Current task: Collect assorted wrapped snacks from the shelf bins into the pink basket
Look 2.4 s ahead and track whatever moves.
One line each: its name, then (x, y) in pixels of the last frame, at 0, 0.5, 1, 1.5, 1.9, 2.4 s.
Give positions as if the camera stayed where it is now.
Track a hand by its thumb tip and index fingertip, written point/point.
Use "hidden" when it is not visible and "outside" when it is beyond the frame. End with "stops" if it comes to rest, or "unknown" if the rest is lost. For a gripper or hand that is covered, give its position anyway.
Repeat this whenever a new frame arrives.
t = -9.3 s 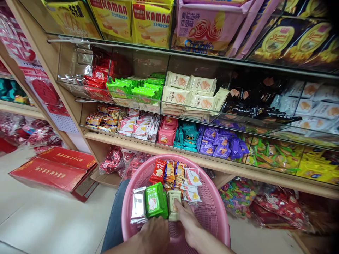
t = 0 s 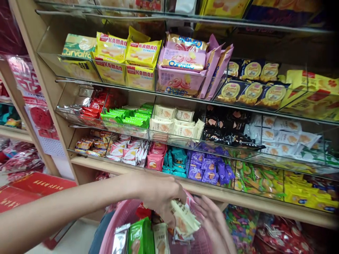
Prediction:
bunch of cream wafer packets: (185, 219) (173, 233) (180, 221) (179, 231) (181, 234) (164, 239)
left hand: (176, 227)/(184, 217) (180, 221)/(181, 200) (181, 248)/(169, 211) outside/(172, 219) (157, 243)/(161, 212) (133, 241)/(141, 221)
right hand: (208, 216)/(203, 198) (181, 226)/(175, 215) (185, 228)/(182, 217) (185, 230)/(176, 223) (181, 233)/(183, 217) (161, 237)/(163, 224)

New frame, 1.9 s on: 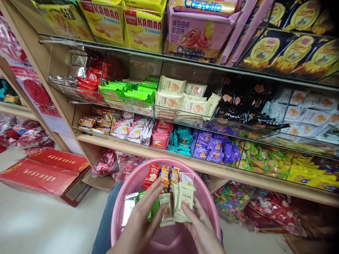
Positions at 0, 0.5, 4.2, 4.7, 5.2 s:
bunch of cream wafer packets: (184, 202) (167, 205) (156, 214) (156, 214) hidden
single cream wafer packet: hidden hidden (188, 170) (167, 200) (163, 200)
left hand: (163, 208)/(166, 185) (140, 206)/(148, 191) unknown
right hand: (185, 202)/(187, 189) (166, 203)/(167, 194) (190, 175)/(188, 172) (168, 202)/(169, 202) (163, 201)/(165, 200)

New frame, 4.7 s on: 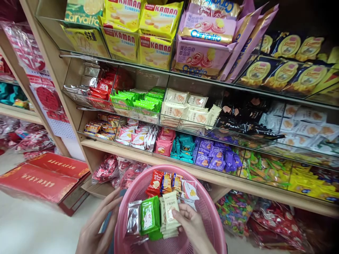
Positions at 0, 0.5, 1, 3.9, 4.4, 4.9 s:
right hand: (173, 210)/(173, 210) (168, 209)/(169, 209) (169, 213)/(171, 207) (232, 148)/(233, 152) (241, 148)/(238, 152) (241, 148)/(238, 152)

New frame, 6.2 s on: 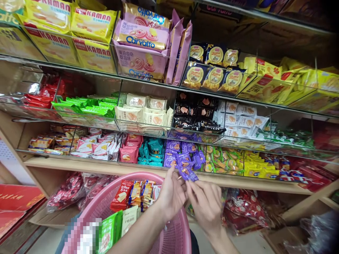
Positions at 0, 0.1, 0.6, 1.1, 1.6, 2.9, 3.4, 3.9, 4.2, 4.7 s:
purple snack packet: (186, 173) (183, 177) (171, 190) (167, 201) (163, 226) outside outside outside outside outside
left hand: (178, 164)/(191, 167) (174, 165)/(187, 167) (169, 184)/(169, 181) (166, 201)/(164, 188) (106, 195)/(110, 182) (65, 248)/(77, 230) outside/(79, 236) outside outside outside
right hand: (192, 183)/(189, 179) (187, 192)/(184, 187) (181, 198)/(179, 194) (170, 207)/(172, 199) (165, 219)/(163, 213) outside outside (160, 248)/(152, 250) (161, 247)/(153, 240) outside

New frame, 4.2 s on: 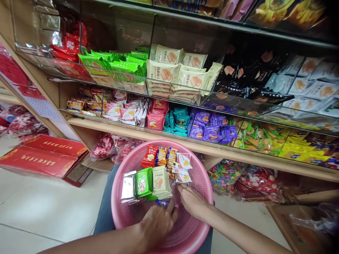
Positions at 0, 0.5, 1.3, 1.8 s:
purple snack packet: (164, 205) (171, 209) (184, 218) (180, 187)
left hand: (169, 218)/(178, 209) (172, 213)/(181, 203) (177, 211)/(188, 197) (186, 200)/(192, 191)
right hand: (184, 196)/(176, 190) (187, 204)/(181, 200) (205, 190)/(197, 187) (213, 190)/(205, 185)

